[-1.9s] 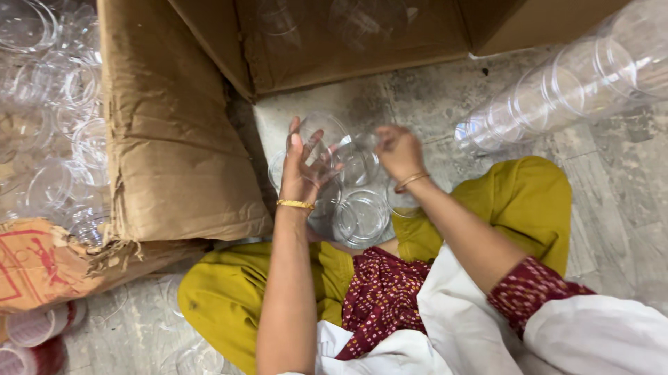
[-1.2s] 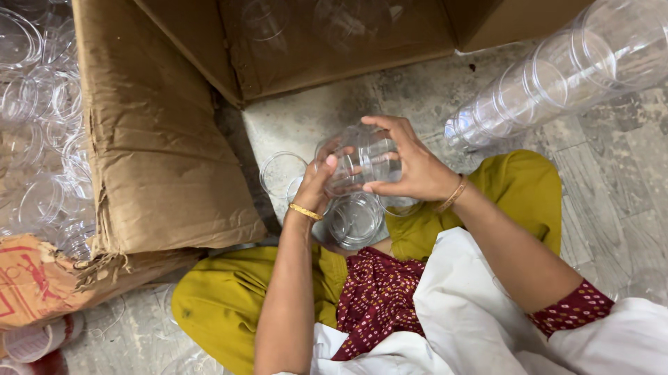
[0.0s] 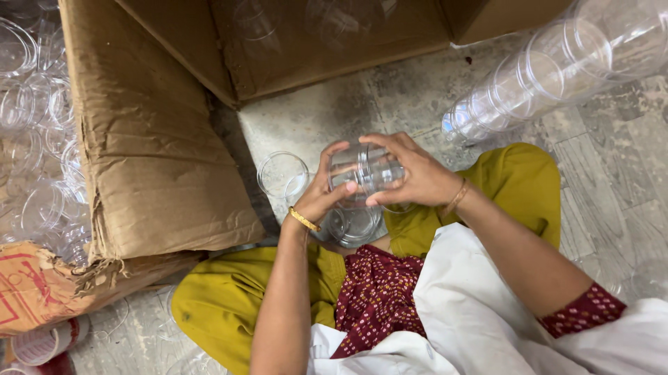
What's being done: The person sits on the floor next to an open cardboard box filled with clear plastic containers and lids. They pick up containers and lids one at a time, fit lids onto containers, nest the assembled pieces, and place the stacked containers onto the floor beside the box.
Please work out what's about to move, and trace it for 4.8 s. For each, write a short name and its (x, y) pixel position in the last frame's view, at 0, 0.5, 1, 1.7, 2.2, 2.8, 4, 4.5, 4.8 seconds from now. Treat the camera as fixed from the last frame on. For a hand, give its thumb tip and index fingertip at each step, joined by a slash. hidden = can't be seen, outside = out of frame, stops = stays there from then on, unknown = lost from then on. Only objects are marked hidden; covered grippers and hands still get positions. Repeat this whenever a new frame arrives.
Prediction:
tall stack of clear containers: (538, 78) (538, 78) (538, 78) (538, 78) (567, 57) (577, 55) outside outside outside
clear plastic container: (357, 172) (430, 154) outside outside outside (605, 30) hidden hidden hidden
clear round lid: (384, 170) (451, 149) outside outside outside (617, 20) hidden hidden hidden
left hand: (357, 184)/(346, 141) (331, 163)/(316, 128) (286, 146)/(282, 128) (284, 146)/(283, 129) (319, 167)/(314, 151) (321, 169)/(320, 157) (333, 126)/(336, 111) outside outside
right hand: (374, 205)/(363, 140) (418, 180)/(439, 106) (657, 52)/outside (655, 43)/outside (518, 140)/(524, 113) (495, 143)/(491, 127) (618, 27)/outside (620, 2)/(636, 1) (460, 27)/(460, 10)

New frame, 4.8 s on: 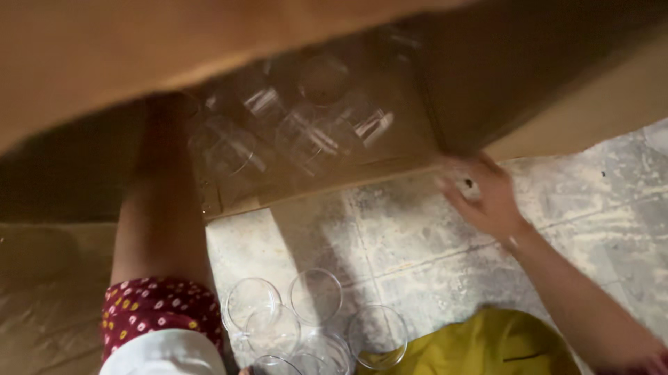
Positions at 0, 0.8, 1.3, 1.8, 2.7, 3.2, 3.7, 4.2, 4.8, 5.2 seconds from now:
clear plastic container: hidden hidden hidden hidden outside outside outside (369, 284) hidden hidden
clear plastic container: hidden hidden hidden hidden hidden hidden hidden (192, 259) (180, 283) (210, 329)
left hand: (195, 41)/(171, 2) (246, 157)/(226, 122) (231, 256)/(227, 223) (240, 237)/(220, 216) (212, 281)/(218, 265) (184, 215)/(175, 210) (182, 235)/(149, 216) (333, 245)/(328, 236) (166, 277)/(179, 277) (234, 319)/(209, 286)
right hand: (447, 184)/(447, 164) (360, 103)/(344, 76) (313, 140)/(296, 127) (255, 63)/(255, 39) (642, 191)/(662, 186) outside (637, 230)/outside (357, 305)/(387, 248) (311, 296)/(313, 272) (341, 308)/(331, 290)

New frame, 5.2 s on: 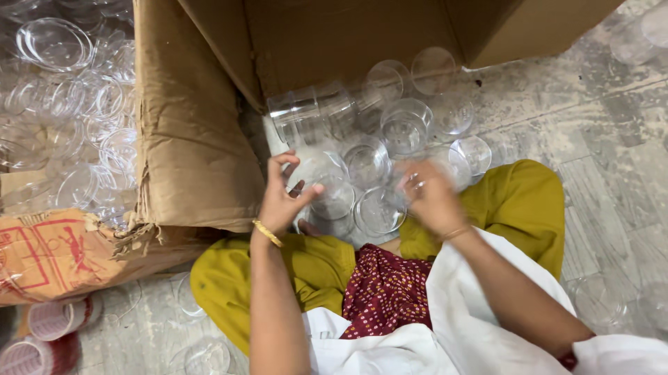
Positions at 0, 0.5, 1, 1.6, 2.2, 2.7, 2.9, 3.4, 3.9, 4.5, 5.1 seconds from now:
clear plastic container: (316, 175) (335, 167) (346, 172) (348, 176) (356, 175) (360, 178) (360, 181) (369, 188) (556, 147) (582, 141) (582, 141)
clear round lid: (402, 187) (367, 175) (365, 174) (372, 181) (391, 180) (389, 180) (389, 182) (396, 189) (571, 143) (600, 137) (600, 137)
clear plastic container: (295, 117) (295, 117) (295, 117) (295, 117) (295, 117) (295, 117) (295, 117) (295, 117) (305, 115) (279, 127) (342, 168)
clear round lid: hidden hidden hidden hidden hidden hidden hidden hidden hidden (335, 194) (385, 168)
left hand: (319, 191)/(296, 163) (325, 172)/(314, 139) (329, 163)/(329, 144) (340, 168)/(343, 149) (335, 166)/(335, 148) (364, 198)/(355, 154) (365, 201)/(356, 157) (373, 203)/(366, 163) (311, 143)/(289, 94) (297, 143)/(233, 122) (352, 195)/(333, 141)
right hand: (407, 187)/(399, 171) (370, 194)/(375, 176) (359, 214)/(361, 171) (359, 221)/(364, 152) (371, 217)/(383, 153) (375, 219)/(382, 147) (379, 222)/(379, 152) (382, 226)/(382, 159) (544, 149)/(601, 110) (339, 197)/(339, 184) (380, 204)/(378, 137)

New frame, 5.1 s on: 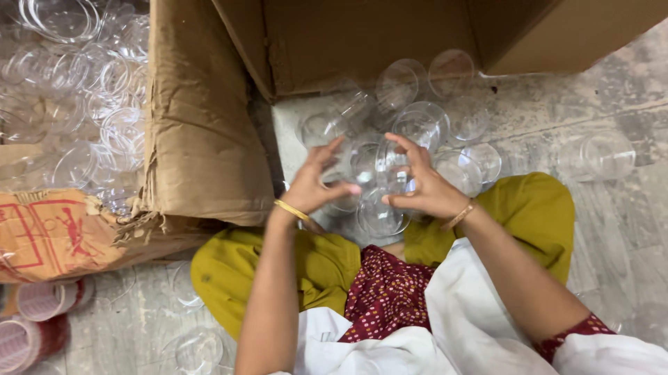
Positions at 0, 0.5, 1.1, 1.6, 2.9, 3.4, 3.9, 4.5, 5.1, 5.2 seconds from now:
clear plastic container: (350, 167) (359, 167) (362, 171) (369, 174) (637, 151) stops
clear round lid: (392, 170) (387, 168) (385, 172) (388, 175) (655, 149) stops
clear plastic container: (322, 127) (322, 127) (322, 127) (322, 127) (322, 127) (337, 169) (349, 168) (362, 171) (368, 175) (370, 175)
clear round lid: hidden hidden hidden hidden (426, 194) (441, 153) (376, 177) (385, 174) (391, 178) (392, 179)
left hand: (357, 194)/(341, 138) (342, 158)/(345, 133) (347, 155)/(350, 143) (345, 157)/(356, 147) (397, 196)/(397, 194) (339, 186)/(323, 174) (344, 177)/(327, 133) (352, 178)/(347, 144) (357, 181)/(355, 152) (359, 180)/(356, 152)
right hand: (385, 206)/(388, 137) (373, 201)/(383, 134) (370, 206)/(375, 137) (372, 210)/(376, 144) (411, 224)/(417, 174) (421, 167)/(436, 113) (366, 197)/(375, 145) (373, 205)/(373, 138) (376, 211)/(372, 147) (374, 211)/(374, 147)

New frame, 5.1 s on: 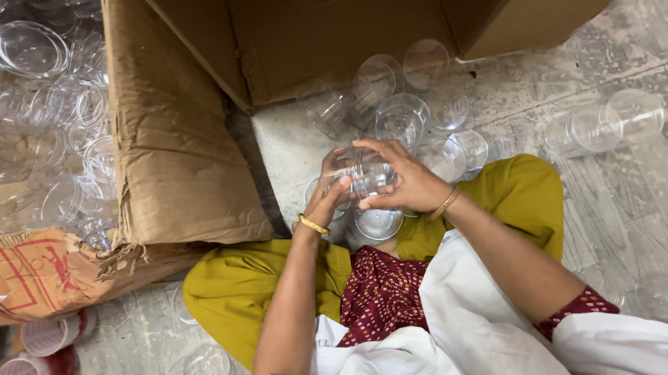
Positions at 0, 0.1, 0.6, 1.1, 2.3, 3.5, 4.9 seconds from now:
clear plastic container: (350, 174) (351, 175) (618, 111) (648, 105) (657, 104) stops
clear round lid: (376, 174) (377, 175) (639, 105) outside outside outside hidden
clear plastic container: hidden hidden (358, 170) (349, 158) (314, 155) (359, 170) outside
clear round lid: hidden hidden (404, 195) (404, 195) (404, 178) (381, 168) outside
clear plastic container: (327, 106) (327, 106) (327, 106) (327, 106) (327, 106) (327, 106) (291, 120)
left hand: (345, 180)/(342, 151) (347, 179)/(343, 150) (361, 201)/(354, 175) (333, 167)/(324, 157) (276, 162)/(295, 136) (338, 160)/(346, 145) (302, 123)/(272, 125)
right hand: (367, 207)/(356, 145) (365, 208)/(358, 145) (598, 126)/(661, 71) (621, 121)/outside (410, 216)/(388, 171) (372, 201)/(358, 137) outside

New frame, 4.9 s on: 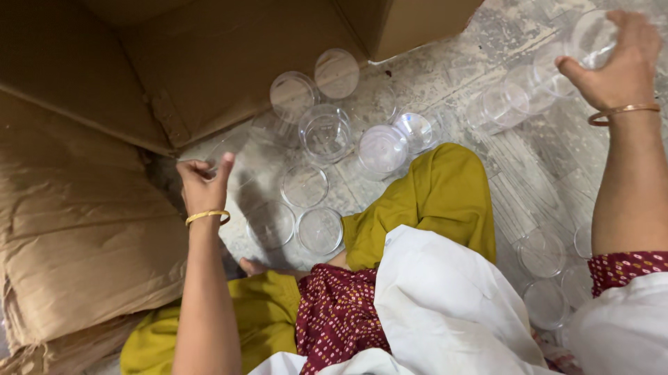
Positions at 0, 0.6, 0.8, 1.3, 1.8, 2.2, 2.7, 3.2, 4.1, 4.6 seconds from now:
clear plastic container: (587, 47) (571, 59) stops
clear round lid: (600, 37) (564, 65) hidden hidden hidden hidden hidden hidden hidden hidden
clear plastic container: (217, 156) (235, 200) (260, 189) (284, 198) (286, 199) (295, 198) (564, 47) (633, 13) (609, 35) hidden
clear round lid: (319, 229) (318, 230) (323, 201) (312, 186) (314, 186) (321, 186) (582, 36) (648, 3) (624, 25) hidden
clear plastic container: (325, 131) (325, 131) (325, 131) (325, 131) (325, 131) (325, 131) (325, 131) (318, 136) (193, 193) (222, 190)
left hand: (233, 155)/(205, 162) (205, 218)/(216, 168) (240, 194)/(242, 166) (270, 187)/(279, 164) (268, 189)/(279, 165) (284, 187)/(291, 171) (324, 155)/(304, 115) (314, 165)/(310, 155) (160, 224)/(184, 179) (195, 209)/(210, 178)
right hand: (568, 64)/(613, 22) (317, 255)/(295, 213) (320, 221)/(315, 164) (300, 221)/(278, 156) (307, 224)/(284, 161) (309, 220)/(297, 159) (529, 70)/(597, 8) (619, 32)/(660, 1) outside/(624, 11) (313, 255)/(296, 206)

